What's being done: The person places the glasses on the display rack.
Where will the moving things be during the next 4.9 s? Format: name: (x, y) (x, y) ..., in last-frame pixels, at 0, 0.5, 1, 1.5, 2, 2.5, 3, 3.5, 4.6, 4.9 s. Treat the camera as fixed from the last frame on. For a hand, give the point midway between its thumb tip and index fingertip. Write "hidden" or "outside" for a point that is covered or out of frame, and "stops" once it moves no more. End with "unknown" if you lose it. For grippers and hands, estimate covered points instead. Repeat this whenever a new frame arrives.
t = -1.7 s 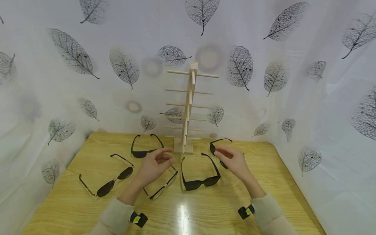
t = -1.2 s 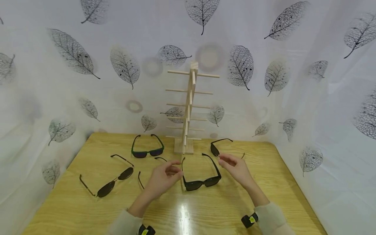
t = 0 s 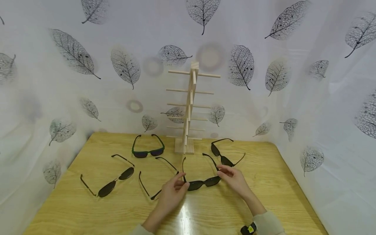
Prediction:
black thick-framed sunglasses: (203, 181) (203, 182) (203, 181) (204, 182) (203, 179) (198, 175) (194, 172) (190, 166) (186, 151) (186, 148)
left hand: (188, 179) (188, 179) (188, 178) (189, 178) (187, 175) (182, 172) (177, 167) (173, 159) (170, 142) (170, 139)
right hand: (217, 170) (217, 171) (217, 171) (218, 171) (217, 168) (213, 165) (210, 163) (207, 157) (203, 144) (202, 141)

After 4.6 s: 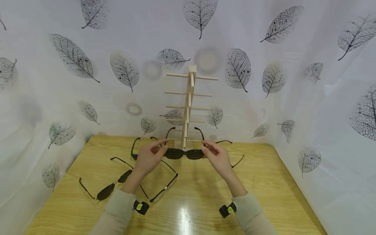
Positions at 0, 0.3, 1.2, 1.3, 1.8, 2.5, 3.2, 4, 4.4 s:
black thick-framed sunglasses: (184, 153) (184, 150) (184, 145) stops
left hand: (168, 144) (168, 141) (169, 136) (169, 136) (169, 135) (169, 134) (169, 135) (168, 135) (163, 142)
right hand: (201, 146) (201, 142) (200, 138) (200, 138) (199, 137) (199, 137) (201, 137) (202, 136) (205, 139)

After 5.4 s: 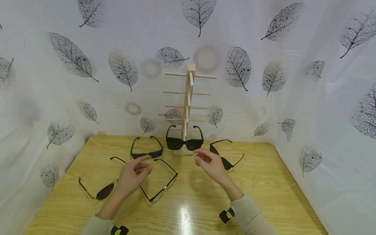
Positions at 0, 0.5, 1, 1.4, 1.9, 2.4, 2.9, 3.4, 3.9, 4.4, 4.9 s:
left hand: (151, 163) (148, 173) (144, 182) (143, 189) (146, 193) (147, 193) (148, 193) (148, 192) (149, 193) (147, 191) (145, 187)
right hand: (194, 155) (185, 160) (180, 164) (177, 167) (175, 170) (173, 171) (171, 173) (171, 174) (171, 174) (171, 174) (170, 171)

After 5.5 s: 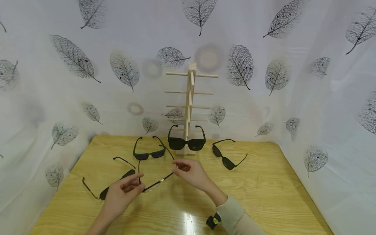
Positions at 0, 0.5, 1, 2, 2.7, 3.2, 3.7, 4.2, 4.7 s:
clear-lens eyeglasses: (160, 181) (160, 176) (164, 170) (177, 156) (186, 148) (186, 142) (187, 139) (187, 137) (186, 135)
left hand: (144, 179) (142, 174) (146, 167) (160, 150) (167, 141) (169, 136) (170, 132) (172, 128) (172, 126)
right hand: (172, 167) (172, 163) (177, 158) (194, 147) (201, 142) (202, 138) (202, 135) (202, 132) (202, 130)

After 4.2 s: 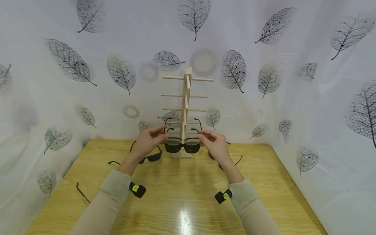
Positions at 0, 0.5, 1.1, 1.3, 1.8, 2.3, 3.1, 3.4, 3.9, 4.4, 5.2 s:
left hand: (168, 131) (168, 128) (169, 128) (169, 127) (169, 128) (169, 128) (169, 128) (168, 128) (166, 131) (158, 134) (134, 147)
right hand: (198, 134) (198, 132) (198, 131) (197, 131) (197, 132) (197, 131) (197, 131) (198, 130) (201, 133) (197, 137) (174, 155)

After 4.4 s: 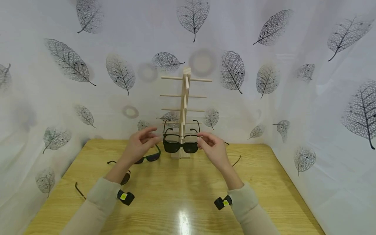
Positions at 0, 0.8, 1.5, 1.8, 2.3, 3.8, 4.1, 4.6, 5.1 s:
left hand: (157, 134) (133, 147) (114, 161) (107, 167) (96, 181) (93, 195) (94, 196) (93, 194) (92, 194)
right hand: (196, 138) (173, 155) (161, 161) (157, 165) (148, 167) (132, 170) (129, 171) (126, 172) (125, 173)

